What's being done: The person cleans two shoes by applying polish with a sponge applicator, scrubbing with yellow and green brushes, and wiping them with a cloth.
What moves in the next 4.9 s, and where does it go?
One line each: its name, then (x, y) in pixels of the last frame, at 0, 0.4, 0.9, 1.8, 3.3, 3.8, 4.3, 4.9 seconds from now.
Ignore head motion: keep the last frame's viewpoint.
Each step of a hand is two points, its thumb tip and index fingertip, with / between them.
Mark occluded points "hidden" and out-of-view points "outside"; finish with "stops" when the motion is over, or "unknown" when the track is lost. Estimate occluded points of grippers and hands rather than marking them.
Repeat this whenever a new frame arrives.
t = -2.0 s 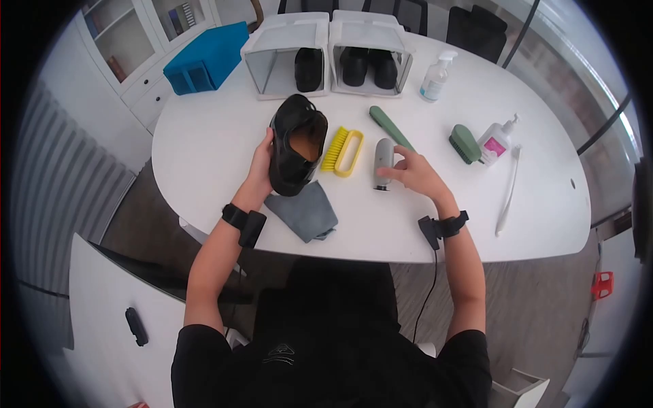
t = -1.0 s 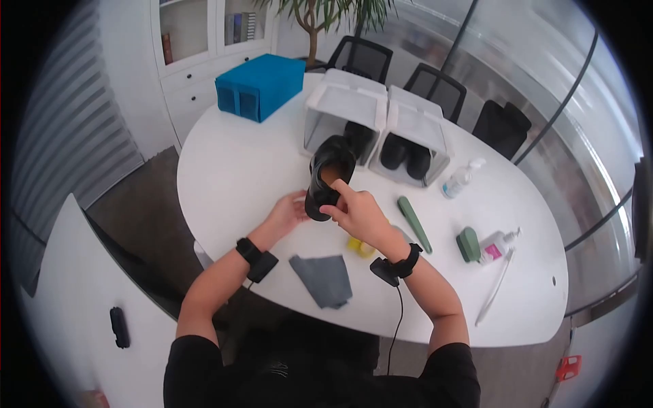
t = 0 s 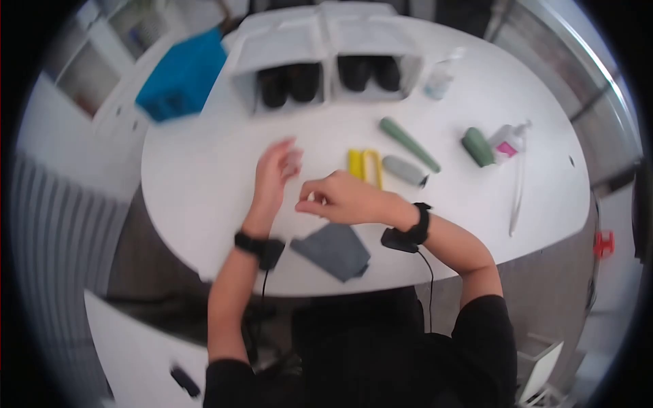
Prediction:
black lace-up leather shoe: (386, 72) (386, 72) (386, 72) (386, 72) (379, 70) (396, 88) (394, 143) (304, 157)
grey cloth: (335, 251) (335, 251) (335, 251) (335, 251) (336, 247) (332, 193) (354, 197) (354, 197)
yellow scrub brush: (364, 167) (364, 167) (364, 167) (364, 167) (364, 167) (365, 162) (388, 162) (388, 162)
left hand: (284, 148)/(293, 141) (278, 102)/(289, 90) (353, 103)/(353, 106) (347, 120)/(349, 155) (354, 267)/(350, 253) (331, 187)/(321, 182) (346, 159)/(345, 161) (271, 139)/(320, 138)
right hand: (301, 210)/(304, 199) (282, 253)/(303, 244) (308, 235)/(316, 232) (349, 172)/(344, 167) (383, 74)/(387, 64) (400, 115)/(414, 98) (399, 204)/(418, 181) (383, 183)/(381, 168)

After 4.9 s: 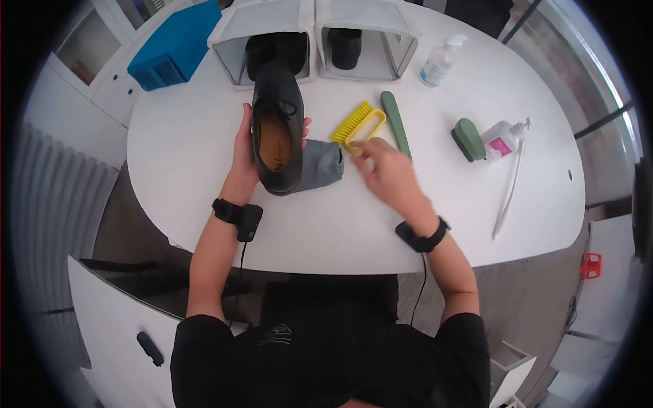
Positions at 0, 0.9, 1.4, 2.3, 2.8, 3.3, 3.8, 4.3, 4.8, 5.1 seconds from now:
black lace-up leather shoe: (278, 126) (301, 160) (318, 157) (313, 158) (313, 165) (294, 154) (281, 138) (293, 123) (282, 117) (255, 130)
grey cloth: (320, 165) (271, 103) (328, 56) (347, 84) (348, 84) (307, 133) (276, 192) (287, 173) (277, 143) (315, 186)
left hand: (245, 105)/(296, 108) (268, 118)/(304, 121) (287, 129)/(320, 142) (294, 133)/(339, 149) (314, 154)/(338, 167) (311, 168)/(314, 144) (269, 137)/(306, 137) (258, 124)/(306, 133) (242, 124)/(281, 120) (215, 127)/(259, 112)
right hand: (355, 160)/(355, 145) (294, 134)/(288, 114) (346, 63)/(346, 66) (355, 95)/(353, 87) (359, 96)/(360, 77) (310, 162)/(308, 134) (288, 231)/(264, 203) (289, 167)/(275, 143) (271, 170)/(267, 156) (306, 201)/(297, 187)

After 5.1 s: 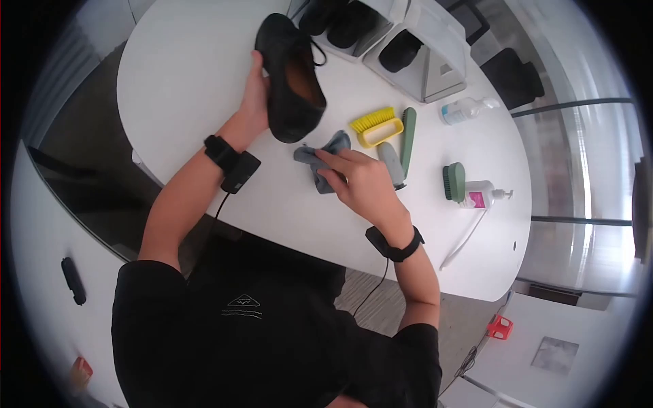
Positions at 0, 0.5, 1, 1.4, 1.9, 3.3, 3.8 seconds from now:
black lace-up leather shoe: (290, 78) (323, 104) (341, 149) (346, 152) (344, 154) (346, 147) (342, 135)
grey cloth: (325, 160) (321, 178) stops
long-handled green brush: (407, 141) (409, 135) (419, 142) (392, 145) (424, 133) (418, 136) (427, 135)
left hand: (255, 52)/(305, 63) (301, 67)/(339, 102) (354, 150)/(340, 140) (359, 156)/(350, 140) (354, 158)/(337, 147) (353, 116)/(362, 144) (342, 106)/(359, 143)
right hand: (323, 173)/(319, 155) (405, 149)/(416, 142) (417, 162)/(427, 143) (398, 167)/(405, 143) (426, 150)/(430, 137) stops

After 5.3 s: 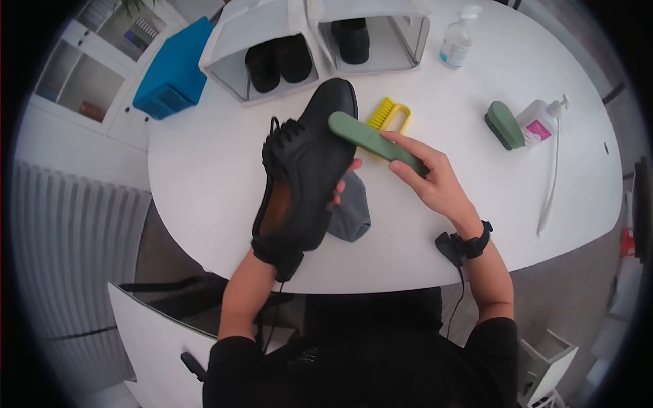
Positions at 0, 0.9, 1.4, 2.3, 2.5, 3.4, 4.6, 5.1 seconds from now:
black lace-up leather shoe: (305, 168) (288, 167) (297, 168) (311, 161) (298, 152) (297, 148) (313, 164) (318, 168)
long-handled green brush: (375, 143) (305, 229) (307, 214) (372, 121) (362, 127) (281, 199) (436, 111) (436, 122)
left hand: (318, 165)/(344, 163) (290, 152)/(317, 132) (290, 156)/(320, 134) (284, 144)/(333, 143) (276, 146)/(317, 142) (253, 138)/(292, 129) (271, 142)/(324, 148) (284, 146)/(342, 154)
right hand: (393, 166)/(385, 134) (349, 231)/(328, 211) (350, 226)/(330, 194) (393, 145)/(394, 120) (393, 160)/(392, 126) (333, 198)/(302, 170) (446, 130)/(448, 102) (420, 159)/(425, 140)

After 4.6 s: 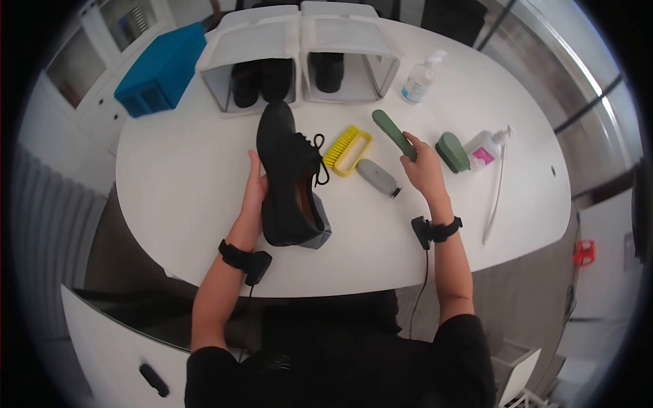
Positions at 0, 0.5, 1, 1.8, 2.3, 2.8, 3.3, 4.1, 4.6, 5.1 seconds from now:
black lace-up leather shoe: (287, 175) (293, 177) (312, 188) (337, 221) (346, 223) (336, 217) (335, 216) (343, 216) (341, 208) (334, 208)
grey shoe polish applicator bottle: (377, 177) (377, 173) (397, 173) (370, 203) (411, 146) (380, 188) (424, 143) (408, 136) (386, 159) (385, 168)
left hand: (254, 150)/(296, 163) (268, 153)/(314, 167) (293, 170)/(319, 181) (352, 226)/(324, 180) (354, 236)/(333, 185) (338, 218)/(331, 199) (331, 220)/(333, 203) (343, 220)/(352, 207) (327, 192)/(351, 203) (314, 179)/(353, 194)
right hand: (402, 154)/(406, 131) (380, 177)/(384, 162) (385, 186)/(397, 170) (367, 215)/(367, 190) (402, 158)/(412, 139) (377, 202)/(382, 170) (410, 153)/(421, 136) (398, 146)/(410, 135) (381, 170)/(393, 150) (376, 181)/(391, 158)

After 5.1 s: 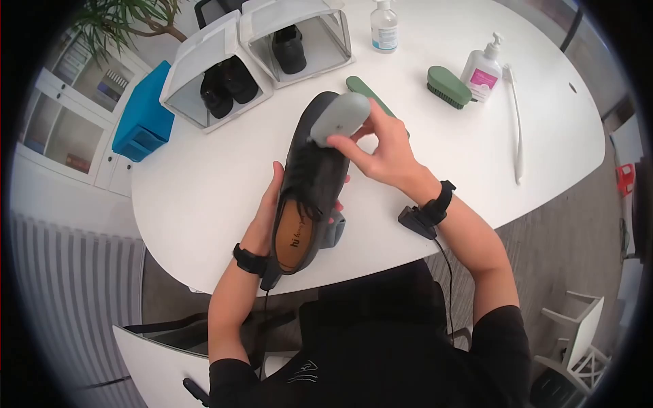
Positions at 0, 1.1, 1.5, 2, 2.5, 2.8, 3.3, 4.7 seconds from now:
black lace-up leather shoe: (309, 182) (294, 175) (283, 176) (267, 181) (270, 178) (268, 177) (273, 169) (252, 170)
grey shoe polish applicator bottle: (340, 118) (358, 95) (350, 84) (322, 143) (316, 118) (299, 151) (295, 164) (287, 216)
left hand: (273, 158)/(331, 162) (279, 157)/(327, 154) (265, 162)/(312, 153) (275, 169)/(286, 156) (268, 165)/(289, 148) (246, 161)/(289, 150) (248, 156)/(285, 144) (218, 159)/(251, 142)
right hand: (332, 136)/(345, 106) (346, 108)/(359, 85) (335, 98)/(354, 79) (310, 162)/(322, 135) (302, 135)/(316, 109) (290, 175)/(296, 143) (286, 190)/(290, 157) (281, 231)/(277, 206)

